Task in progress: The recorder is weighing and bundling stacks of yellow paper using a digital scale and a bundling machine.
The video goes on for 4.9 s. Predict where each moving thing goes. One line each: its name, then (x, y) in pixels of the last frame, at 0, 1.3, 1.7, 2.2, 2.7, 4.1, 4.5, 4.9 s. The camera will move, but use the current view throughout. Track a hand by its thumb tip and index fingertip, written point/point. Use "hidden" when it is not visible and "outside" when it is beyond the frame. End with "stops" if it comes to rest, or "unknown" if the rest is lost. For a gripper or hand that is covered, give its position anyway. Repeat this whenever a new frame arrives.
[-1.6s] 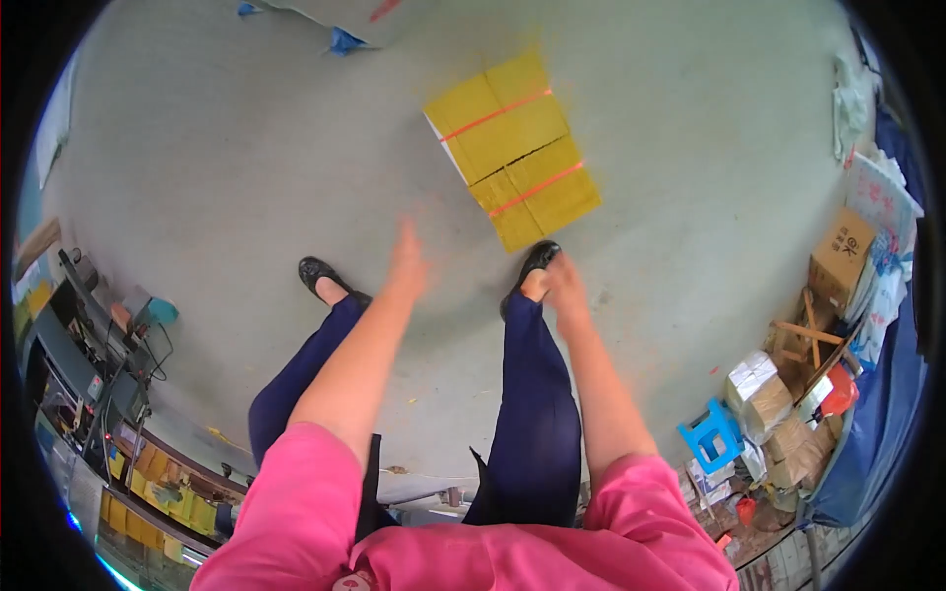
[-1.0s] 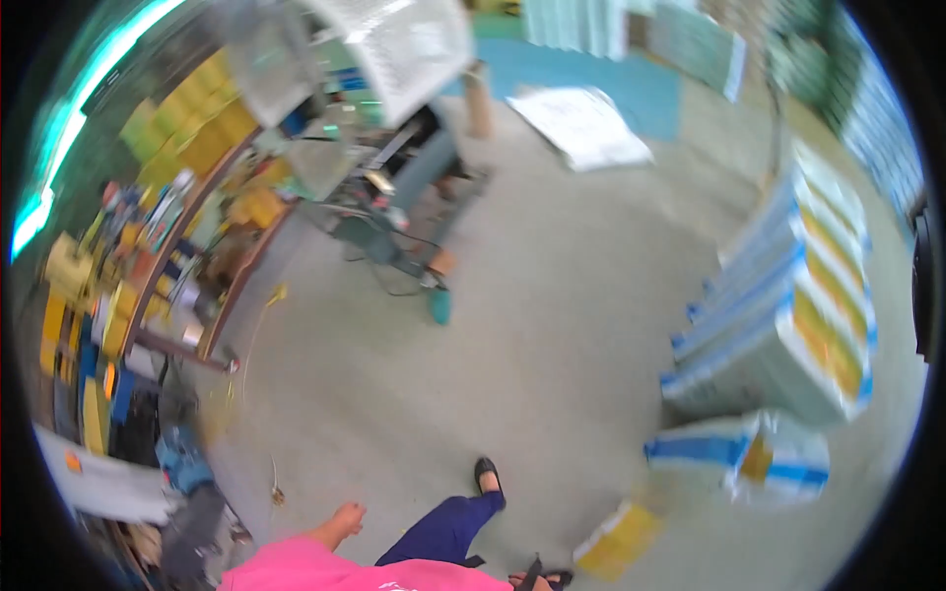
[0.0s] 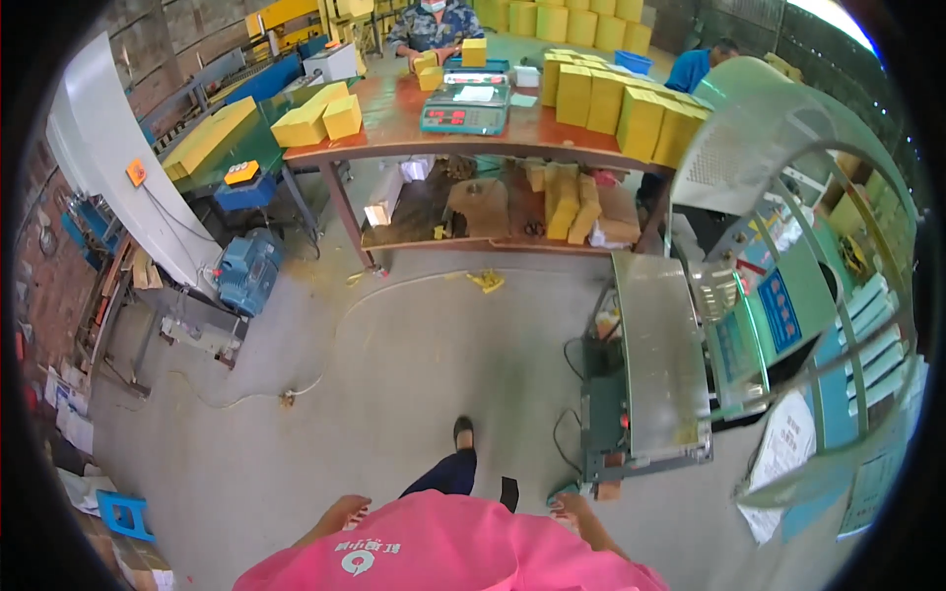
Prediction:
stack of yellow paper: (641, 124) (641, 124) (641, 124) (641, 124) (641, 124) (641, 124) (575, 83) (577, 91)
white paper sheet: (523, 100) (523, 100) (524, 102) (539, 133) (546, 129) (563, 139) (562, 141) (571, 145)
white paper sheet: (475, 93) (475, 93) (475, 93) (479, 93) (477, 95) (572, 84) (571, 82) (567, 88)
left hand: (370, 495)/(368, 498) (477, 101)/(475, 93) (471, 114)/(474, 102) (468, 107)/(470, 105) (465, 101)/(464, 103) (573, 67)/(574, 68) (573, 63)/(574, 63) (575, 76)/(575, 78)
right hand: (560, 495)/(555, 500) (531, 130)/(528, 129) (524, 122)/(528, 113) (550, 160)/(548, 145) (563, 144)/(561, 138) (581, 144)/(578, 138) stops

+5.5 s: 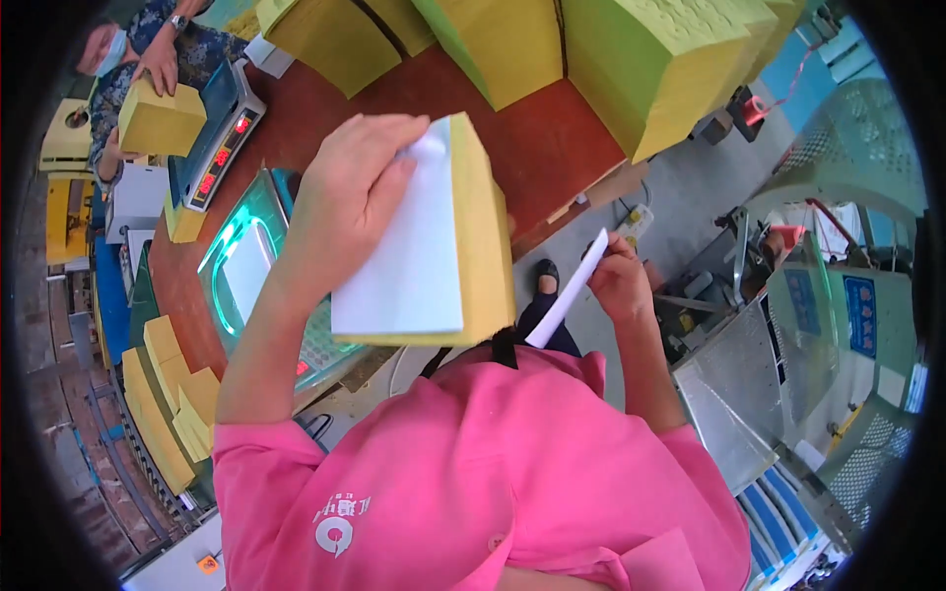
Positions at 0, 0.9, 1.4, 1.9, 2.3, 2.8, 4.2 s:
stack of yellow paper: (461, 244) (466, 384) (458, 276) (409, 247) (581, 360) (731, 432) (736, 427)
white paper sheet: (569, 288) (641, 174) (608, 287) (499, 281) (638, 409) (745, 476) (757, 444)
white paper sheet: (402, 244) (316, 254) (415, 257) (343, 247) hidden hidden hidden
left hand: (401, 165)/(419, 133) (547, 248)/(536, 230) (411, 220)/(398, 147) (351, 242)/(353, 174) (532, 331)/(550, 268) (714, 403)/(728, 377) (737, 399)/(737, 376)
right hand: (607, 259)/(604, 239) (620, 326)/(698, 218) (602, 274)/(582, 262) (517, 272)/(503, 265) (655, 412)/(646, 390) (753, 479)/(749, 463) (752, 448)/(759, 438)

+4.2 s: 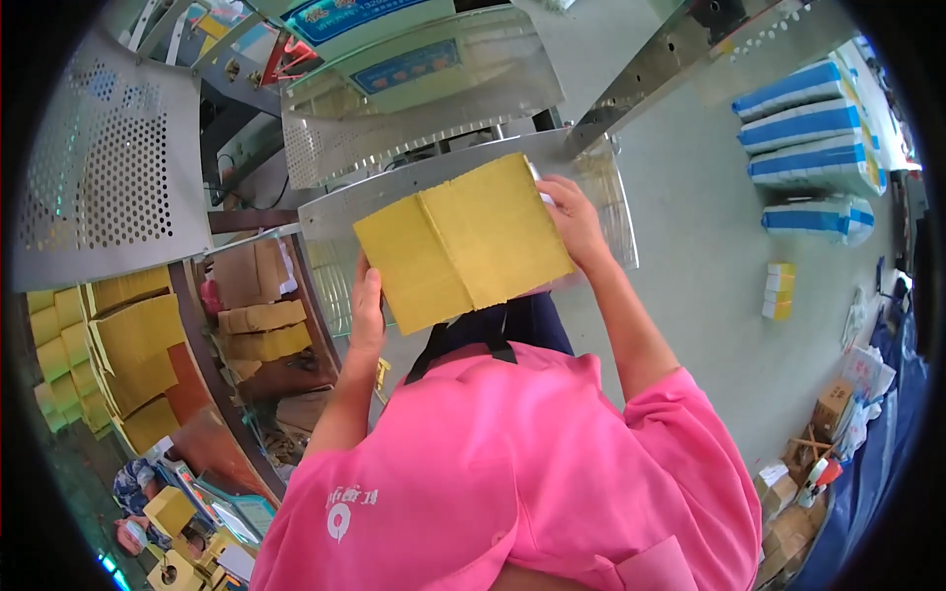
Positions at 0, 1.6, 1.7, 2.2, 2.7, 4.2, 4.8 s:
stack of yellow paper: (464, 244) (465, 238) (465, 223) (497, 157) (490, 155) stops
left hand: (371, 271)/(377, 244) (378, 259)/(392, 248) (381, 254)/(386, 234) (449, 237)/(433, 195) (462, 225)/(435, 185) (453, 221)/(443, 203) (453, 219)/(444, 201)
right hand: (542, 204)/(536, 184) (543, 198)/(529, 193) (547, 189)/(532, 176) (579, 186)/(579, 155) (531, 166)/(538, 90) (556, 163)/(550, 143) (552, 165)/(544, 146)

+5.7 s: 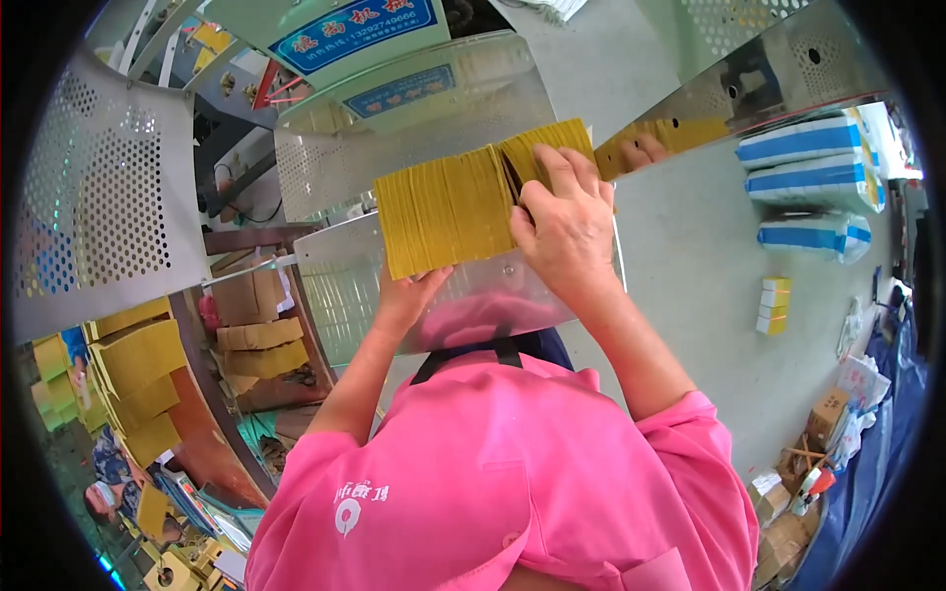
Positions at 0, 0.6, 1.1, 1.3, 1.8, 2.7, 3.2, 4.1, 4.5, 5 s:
stack of yellow paper: (488, 199) (488, 198) (489, 197) (488, 198) (489, 199) (491, 198) (491, 199) (473, 240) (475, 252) (478, 254)
left hand: (448, 267)/(439, 250) (449, 265)/(441, 250) (448, 261)/(439, 248) (449, 262)/(441, 250) (447, 264)/(439, 248) (450, 262)/(437, 237) (455, 261)/(448, 243) (414, 224)/(411, 225) (409, 239)/(403, 230) (419, 262)/(401, 237)
right hand: (527, 210)/(536, 204) (529, 207)/(537, 201) (527, 206)/(533, 196) (524, 204)/(532, 195) (523, 198)/(531, 188) (523, 194)/(534, 190) (524, 193)/(531, 186) (542, 210)/(558, 227) (555, 221)/(563, 230) (545, 297)/(571, 229)

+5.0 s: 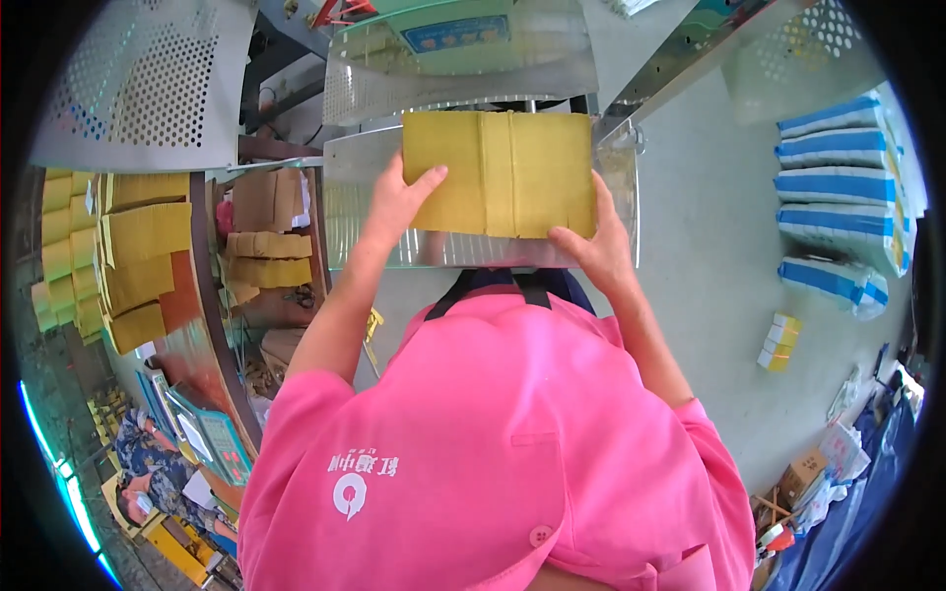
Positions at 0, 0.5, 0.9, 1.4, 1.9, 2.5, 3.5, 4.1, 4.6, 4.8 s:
stack of yellow paper: (500, 173) (531, 144) (527, 144) stops
left hand: (442, 169)/(430, 148) (476, 149)/(459, 141) stops
right hand: (558, 227)/(595, 170) (595, 190)/(621, 145) (577, 221)/(598, 177) (575, 208)/(587, 173) (577, 202)/(576, 186) (571, 179)/(569, 176) (575, 168)/(569, 158) (568, 179)/(572, 174) stops

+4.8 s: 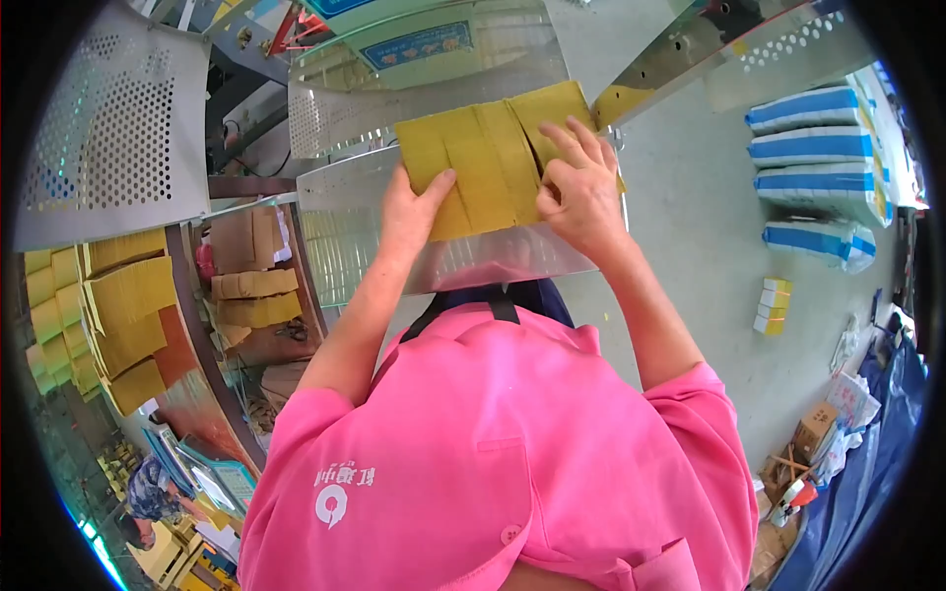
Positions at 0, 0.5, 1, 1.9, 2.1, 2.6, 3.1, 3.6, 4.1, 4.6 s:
stack of yellow paper: (498, 160) (505, 161) (493, 164) (474, 146) (473, 143) (467, 141) (476, 205) (478, 196) (471, 194) (478, 196)
left hand: (449, 173)/(430, 157) (413, 155)/(420, 157) (372, 139)/(401, 149) (410, 178)/(404, 149) (427, 219)/(407, 182) (423, 208)/(412, 181) (414, 209)/(410, 198) (369, 187)/(396, 197) (363, 197)/(393, 197) (377, 201)/(400, 191)
right hand: (554, 187)/(558, 186) (605, 162)/(596, 161) (608, 156)/(590, 162) (582, 149)/(560, 132) (588, 153)/(568, 142) (572, 143)/(567, 115) (570, 159)/(552, 179) (581, 162)/(560, 160) (570, 163)/(552, 150) (574, 172)/(558, 158)

